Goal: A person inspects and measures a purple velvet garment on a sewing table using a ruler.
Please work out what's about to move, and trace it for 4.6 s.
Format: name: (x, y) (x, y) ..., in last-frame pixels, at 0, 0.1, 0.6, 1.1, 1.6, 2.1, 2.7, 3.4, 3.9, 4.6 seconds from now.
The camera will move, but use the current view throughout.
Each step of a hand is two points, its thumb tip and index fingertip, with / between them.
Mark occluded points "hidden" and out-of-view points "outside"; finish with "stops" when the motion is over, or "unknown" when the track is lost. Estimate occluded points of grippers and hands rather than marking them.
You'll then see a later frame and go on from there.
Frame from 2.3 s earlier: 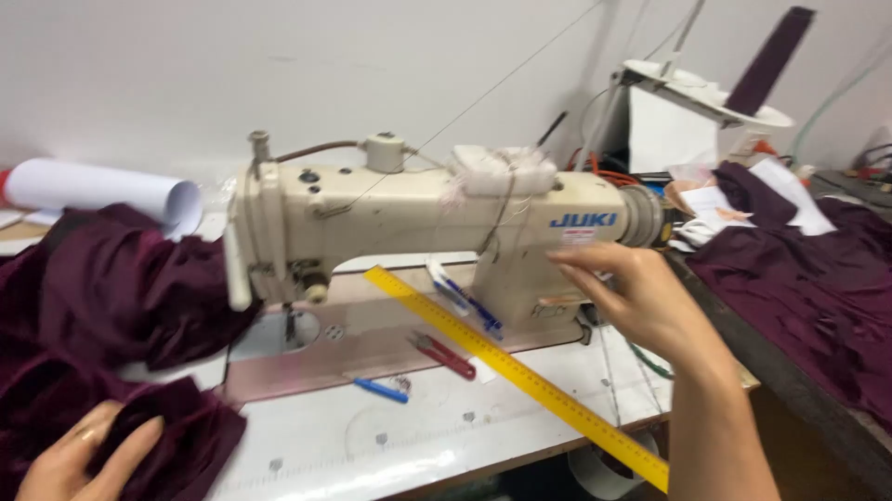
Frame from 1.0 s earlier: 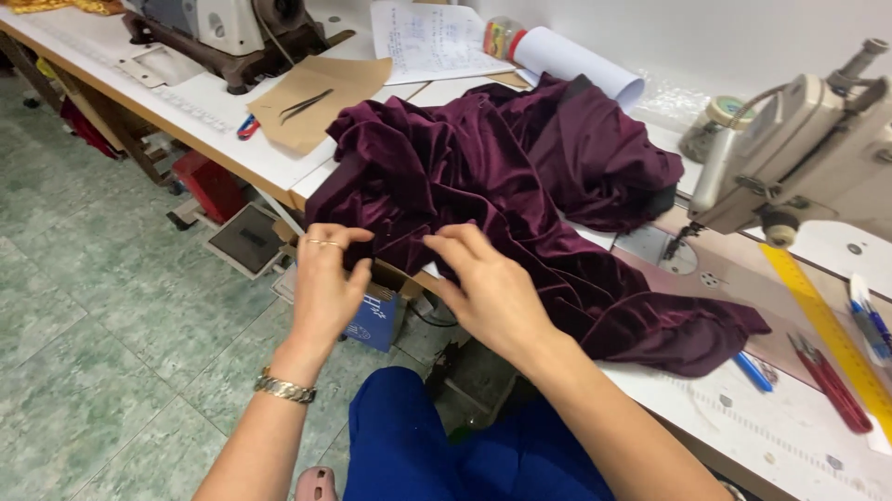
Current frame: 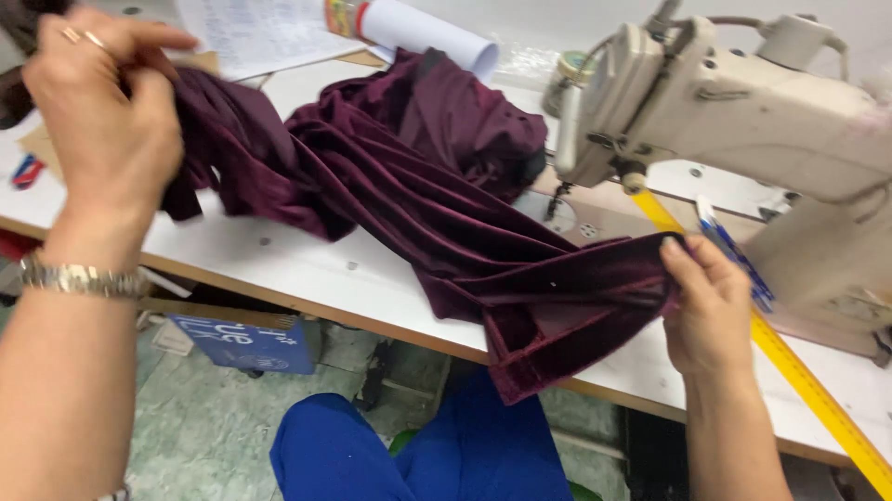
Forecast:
purple velvet garment: (418, 202) (432, 200) (426, 190) (438, 193) (433, 180) (467, 213) (449, 213) (443, 236) (442, 238) (448, 233)
left hand: (129, 77)/(194, 39) (189, 95)/(230, 58) (543, 267)/(541, 271) (535, 273)/(534, 289) (482, 259)/(500, 234) (371, 215)/(357, 196) (414, 234)/(407, 224) (310, 274)/(308, 276) (181, 275)/(184, 265) (280, 133)/(251, 156)
right hand: (664, 246)/(666, 246) (644, 257)/(648, 263) (657, 256)/(648, 256) (647, 256)/(638, 250) (633, 277)/(629, 283) (691, 240)/(679, 245) (499, 206)/(486, 193) (637, 207)/(635, 226) (673, 222)/(672, 239) (710, 275)/(705, 301)

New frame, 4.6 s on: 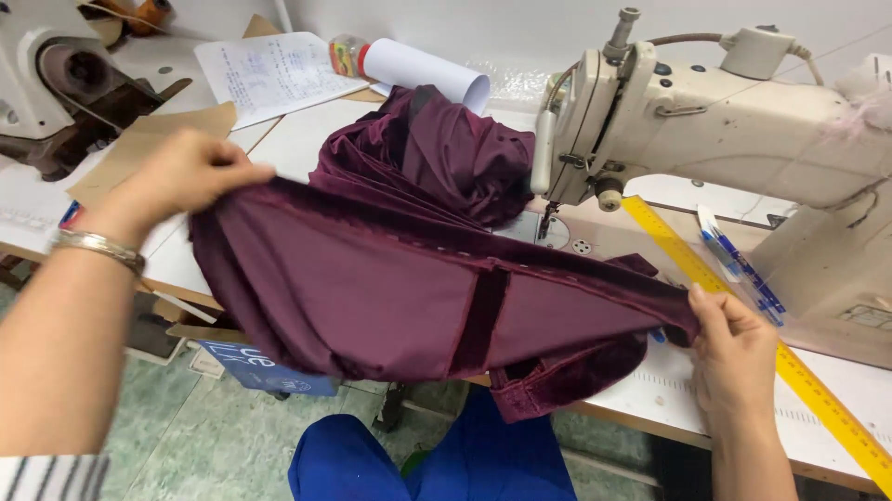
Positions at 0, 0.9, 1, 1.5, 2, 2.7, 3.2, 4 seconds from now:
purple velvet garment: (425, 257) (414, 252) (406, 251) (393, 250) (398, 251) (400, 250) (440, 267) (424, 224)
left hand: (272, 174)/(247, 195) (171, 228)/(177, 226) (129, 188)/(128, 189) (57, 122)/(51, 129) (71, 126)/(68, 126) (111, 142)/(108, 138) (512, 186)/(515, 188) (495, 357)/(452, 320)
right hand: (693, 288)/(689, 315) (683, 294)/(684, 303) (683, 292)/(684, 302) (680, 294)/(679, 301) (680, 293)/(681, 301) (675, 296)/(674, 302) (492, 234)/(500, 244) (412, 272)/(392, 268)

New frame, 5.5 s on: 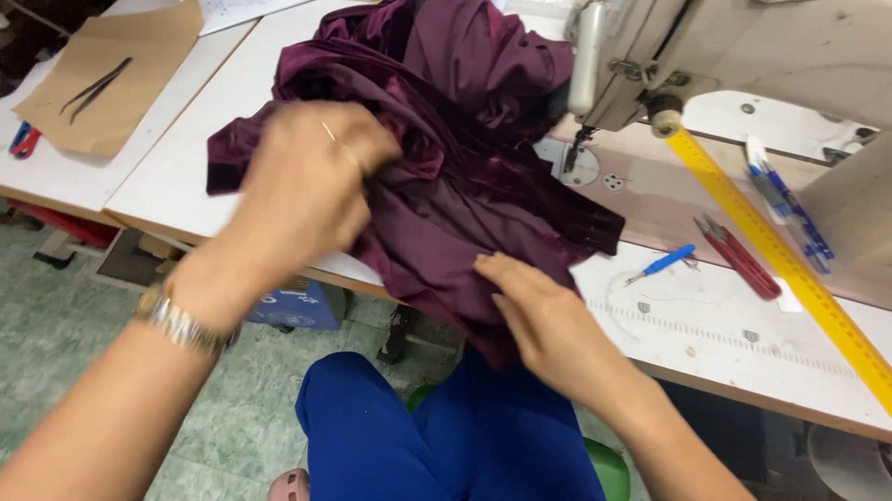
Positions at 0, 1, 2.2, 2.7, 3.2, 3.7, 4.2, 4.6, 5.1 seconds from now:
purple velvet garment: (425, 160) (406, 180) (406, 157) (412, 147) (419, 145) (418, 149) (420, 145) (421, 156) (416, 166)
left hand: (341, 176)/(387, 150) (380, 321)/(384, 308) (294, 477)/(291, 474) unknown
right hand: (497, 301)/(477, 264) (497, 278)/(483, 239) (514, 305)/(515, 298) (525, 313)/(530, 312) (573, 244)/(549, 233) (615, 224)/(595, 214) (605, 214)/(571, 201) (717, 250)/(687, 225) (559, 269)/(523, 246)

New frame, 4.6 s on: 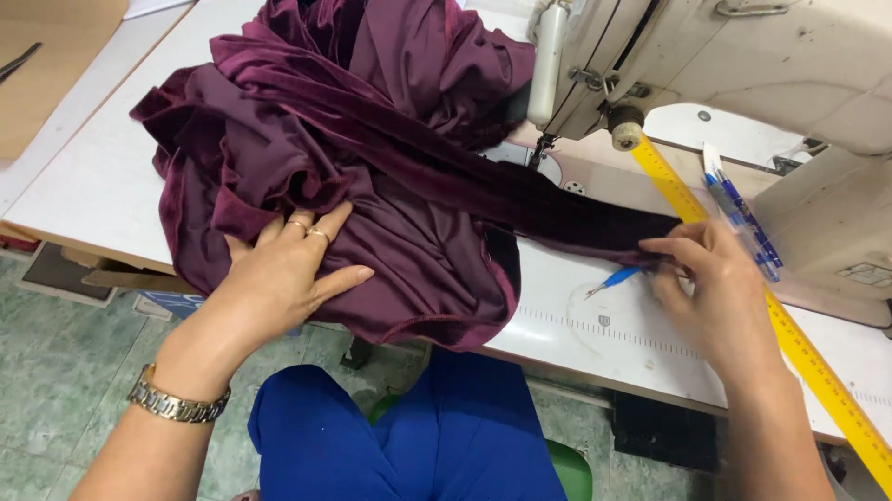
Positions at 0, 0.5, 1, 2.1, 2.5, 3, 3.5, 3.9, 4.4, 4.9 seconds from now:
purple velvet garment: (369, 167) (361, 183) (351, 184) (344, 172) (343, 174) (349, 170) (365, 161) (384, 160) (379, 179) (332, 190)
yellow ruler: (771, 309) (771, 309) (771, 309) (771, 309) (771, 309) (771, 309) (806, 347) (816, 344) outside (674, 396)
left hand: (369, 272)/(348, 199) (382, 320)/(370, 250) (365, 354)/(347, 239) (384, 326)/(374, 246) (358, 310)/(355, 263) (423, 348)/(416, 269) (464, 361)/(475, 279) (458, 359)/(468, 278) (457, 359)/(465, 278) (454, 309)/(474, 263)
right hand: (673, 266)/(644, 241) (517, 288)/(479, 263) (551, 273)/(517, 244) (513, 342)/(504, 338) (463, 334)/(440, 311) (537, 327)/(513, 294) (800, 370)/(783, 316) (815, 392)/(787, 318) outside outside/(744, 497)

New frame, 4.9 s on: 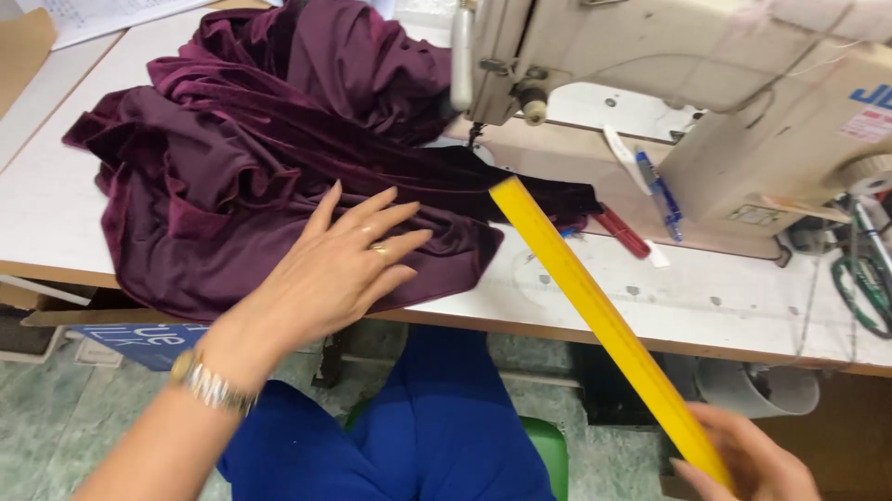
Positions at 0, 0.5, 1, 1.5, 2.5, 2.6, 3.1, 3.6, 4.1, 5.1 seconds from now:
purple velvet garment: (286, 160) (300, 146) (335, 157) stops
yellow ruler: (613, 334) (585, 290) (546, 371) (534, 375) (532, 356) (532, 357) (534, 363) (533, 364) stops
left hand: (409, 273)/(423, 232) (467, 253)/(463, 208) (479, 326)/(489, 278) (497, 331)/(508, 311) (485, 322)/(488, 312) (485, 323)/(487, 312) stops
right hand: (674, 476)/(681, 411) (636, 412)/(646, 354) outside/(612, 431) (533, 402)/(558, 421) (529, 374)/(547, 406) (529, 376)/(546, 408) (532, 381)/(547, 413) stops

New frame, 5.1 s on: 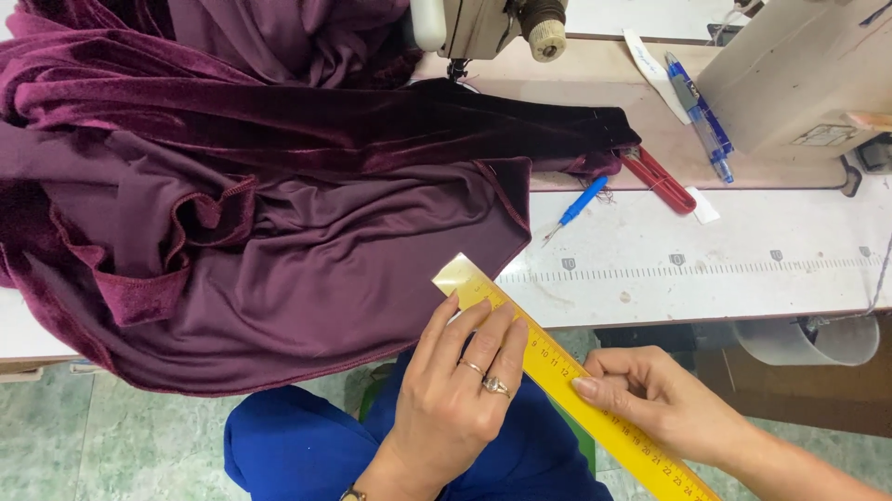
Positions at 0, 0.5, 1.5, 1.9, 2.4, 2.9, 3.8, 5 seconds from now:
purple velvet garment: (251, 181) (251, 181) (251, 181) (251, 181) (251, 181) (265, 188) (269, 191) (265, 197)
yellow ruler: (585, 390) (583, 389) (590, 390) (716, 336) (861, 247) (766, 208) stops
left hand: (519, 341)/(520, 322) (518, 337)/(519, 321) (522, 335)/(522, 321) (598, 351)/(602, 330) (441, 332)/(424, 300) (443, 336)/(422, 300) (408, 337)/(414, 301) (398, 314)/(402, 306)
right hand: (575, 383)/(601, 416) (574, 384)/(600, 417) (576, 385)/(593, 416) (714, 344)/(694, 335) (781, 176)/(765, 172) (696, 180)/(699, 178) (487, 262)/(452, 269) (475, 316)/(449, 264)

